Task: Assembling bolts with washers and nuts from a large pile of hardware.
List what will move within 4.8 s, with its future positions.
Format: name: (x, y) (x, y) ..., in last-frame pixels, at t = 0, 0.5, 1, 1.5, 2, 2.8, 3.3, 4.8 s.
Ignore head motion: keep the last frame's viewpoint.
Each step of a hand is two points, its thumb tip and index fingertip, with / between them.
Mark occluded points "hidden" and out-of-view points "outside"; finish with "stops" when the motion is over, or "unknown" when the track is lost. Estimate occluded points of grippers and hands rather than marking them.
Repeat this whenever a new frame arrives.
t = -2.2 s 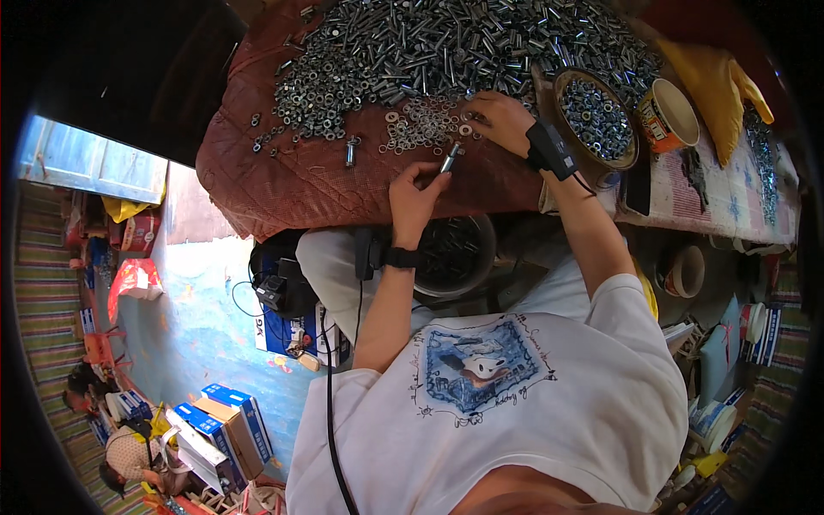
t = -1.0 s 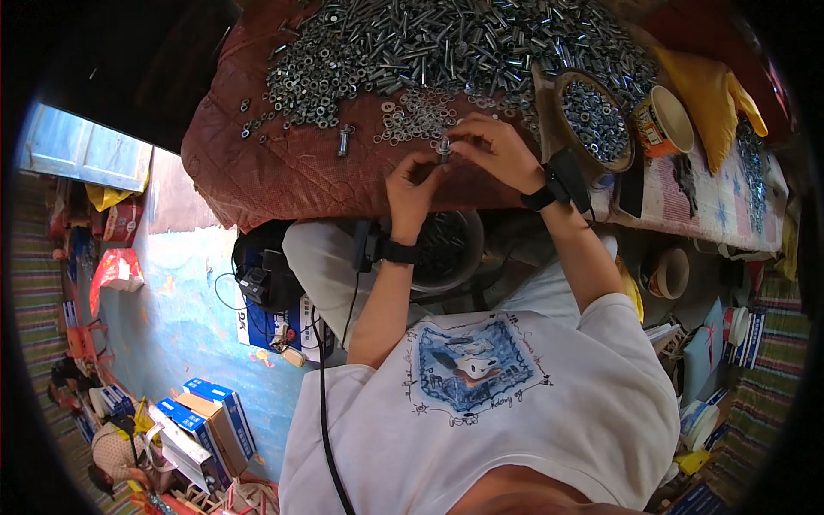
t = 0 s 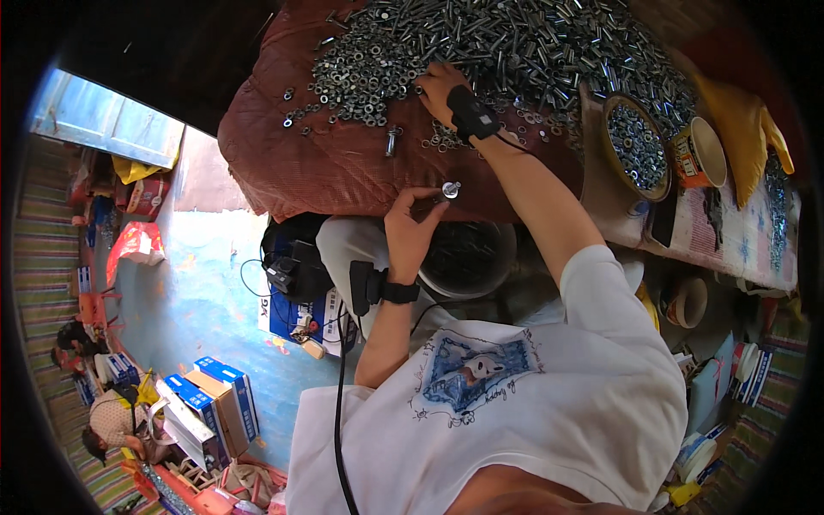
steel bolt with sleeve: (449, 191) (452, 186) (512, 210) (523, 222) (525, 223) (524, 229) (528, 230) (504, 195)
steel hex nut: hidden (453, 141) (527, 207) (537, 222) (540, 221) (538, 226) (544, 232) (513, 185)
left hand: (444, 205)/(436, 193) (442, 202)/(436, 193) (496, 219)/(496, 206) (508, 229)/(508, 217) (509, 232)/(510, 219) (512, 239)/(511, 226) (511, 238)/(514, 227) (497, 211)/(482, 204)
right hand: (423, 94)/(418, 85) (462, 149)/(454, 132) (533, 217)/(529, 201) (541, 226)/(539, 216) (547, 228)/(543, 212) (544, 229)/(543, 216) (548, 219)/(541, 218) (566, 218)/(553, 193)

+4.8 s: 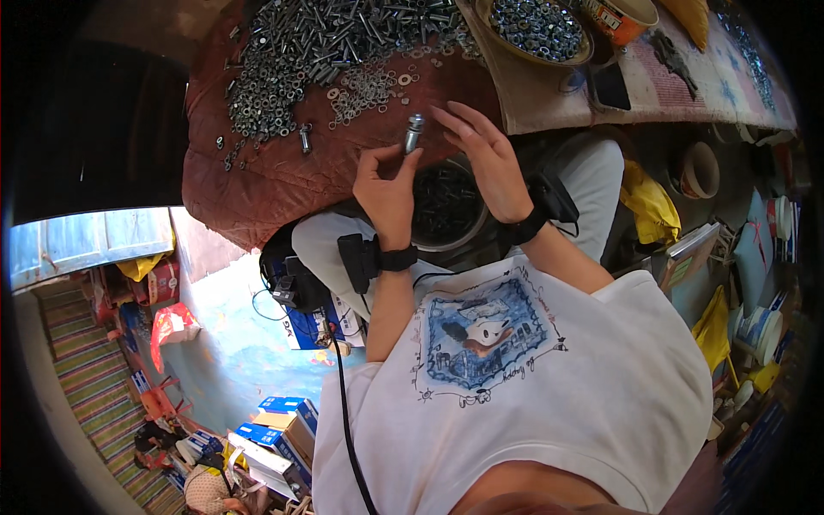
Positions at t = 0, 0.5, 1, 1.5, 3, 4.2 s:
steel bolt with sleeve: (413, 134) (392, 132) (409, 139) (403, 134) hidden hidden
steel hex nut: (417, 121) (394, 120) (415, 129) (403, 122) hidden hidden
left hand: (414, 152)/(397, 152) (395, 150)/(380, 150) (409, 157)/(394, 154) (409, 152)/(392, 153) (424, 38)/(414, 22) (383, 103)/(382, 94)
right hand: (471, 124)/(453, 108) (464, 137)/(450, 111) (449, 144)/(440, 114) (477, 129)/(453, 111) (500, 141)/(490, 134) (451, 92)/(439, 79)

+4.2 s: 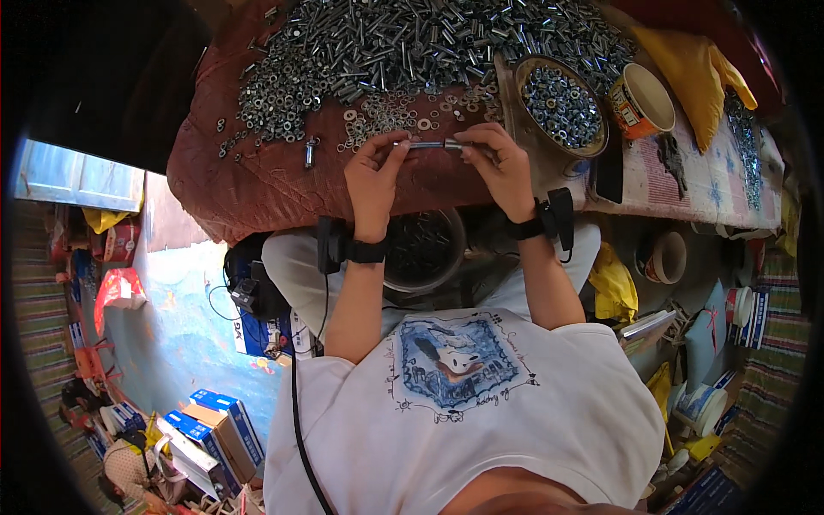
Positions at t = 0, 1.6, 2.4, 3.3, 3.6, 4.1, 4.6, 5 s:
steel bolt: (426, 144) (440, 172) (468, 173) (447, 178) (441, 172) (438, 171) (432, 169) (422, 171)
steel sleeve: (455, 144) (461, 172) (461, 176) (442, 182) (436, 176) (435, 176) (429, 174) (419, 176)
left hand: (402, 144)/(402, 134) (427, 170)/(437, 158) (453, 192)/(452, 167) (437, 192)/(434, 188) (434, 185)/(433, 182) (431, 186)/(430, 183) (427, 185)/(428, 184) (419, 185)/(420, 185)
right hand: (468, 152)/(462, 137) (470, 176)/(473, 158) (464, 178)/(473, 140) (470, 104)/(464, 94) (478, 109)/(476, 103) (453, 162)/(452, 154) (452, 140)/(452, 130) (446, 130)/(445, 119)

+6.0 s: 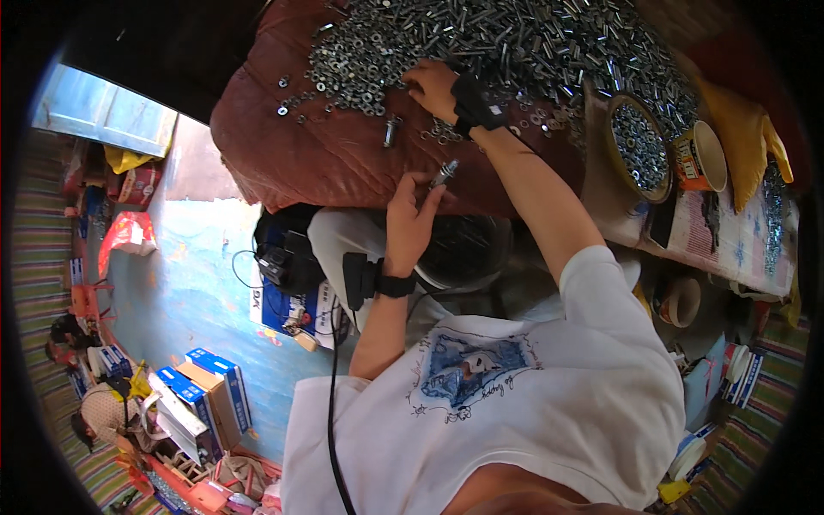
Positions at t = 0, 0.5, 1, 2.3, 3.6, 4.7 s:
steel bolt: (444, 174) (432, 169) (463, 177) (510, 184) (517, 166) hidden
steel sleeve: (440, 179) (429, 174) (455, 177) (503, 190) (511, 165) hidden
steel hex nut: hidden hidden (480, 174) (519, 176) (529, 166) hidden
left hand: (440, 188)/(436, 180) (427, 184)/(424, 178) (446, 192)/(438, 184) (497, 207)/(489, 197) (498, 170)/(496, 154) (476, 207)/(473, 195)
right hand: (413, 90)/(407, 80) (412, 90)/(398, 81) (488, 179)/(482, 157) (600, 221)/(573, 179) (538, 180)/(541, 156) (536, 122)/(539, 114)

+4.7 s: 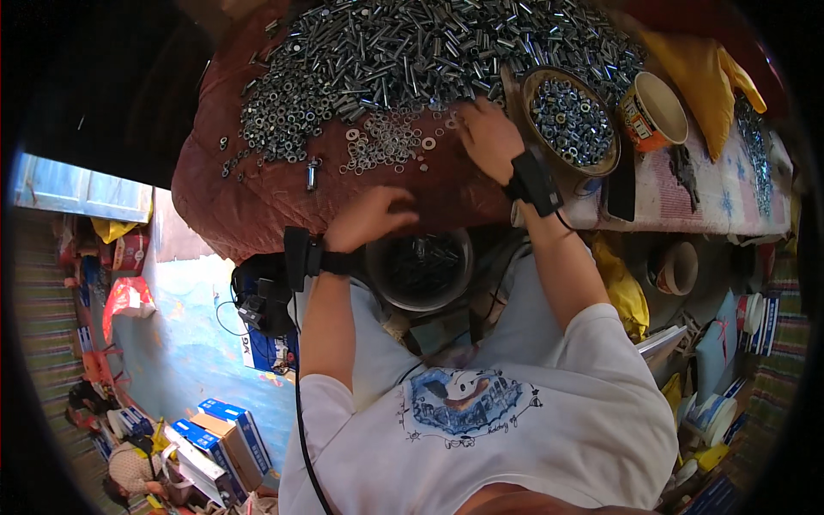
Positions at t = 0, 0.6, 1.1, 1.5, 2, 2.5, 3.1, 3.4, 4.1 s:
steel bolt: hidden hidden (396, 119) (395, 120) (401, 121) (420, 132) (414, 135) (407, 142) (405, 134)
steel sleeve: hidden hidden hidden hidden (480, 91) (451, 119) (431, 122) (416, 134) (402, 139)
left hand: (412, 227)/(410, 216) (406, 135)/(402, 132) (401, 132)/(409, 141) (396, 134)/(397, 139) (397, 134)/(396, 134) (413, 145)/(414, 143) (415, 143)/(413, 133) (424, 147)/(412, 124) (403, 149)/(403, 140)
right hand: (460, 127)/(463, 118) (439, 109)/(442, 94) (401, 154)/(407, 137) (466, 98)/(463, 79) (481, 96)/(469, 82) (456, 101)/(442, 114) (444, 99)/(407, 106) (425, 111)/(390, 114) (487, 121)/(477, 108)

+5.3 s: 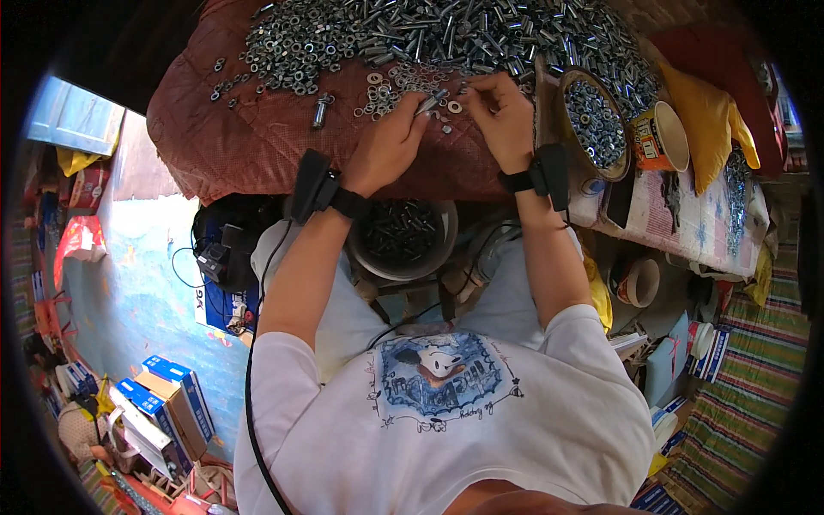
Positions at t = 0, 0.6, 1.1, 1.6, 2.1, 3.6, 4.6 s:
steel bolt: (433, 100) (421, 109) (415, 96) (396, 97) (410, 108) hidden hidden
steel sleeve: (426, 106) (412, 113) (410, 96) hidden hidden hidden hidden
left hand: (423, 115)/(422, 100) (412, 117)/(408, 106) (409, 102)/(414, 96) (407, 99)/(408, 93) (415, 111)/(413, 110) (414, 101)/(426, 112) (430, 101)/(435, 108)
right hand: (469, 91)/(475, 86) (424, 119)/(430, 97) (442, 113)/(441, 97) (433, 116)/(433, 108) (428, 107)/(434, 102) (561, 118)/(571, 107) (450, 111)/(445, 94)

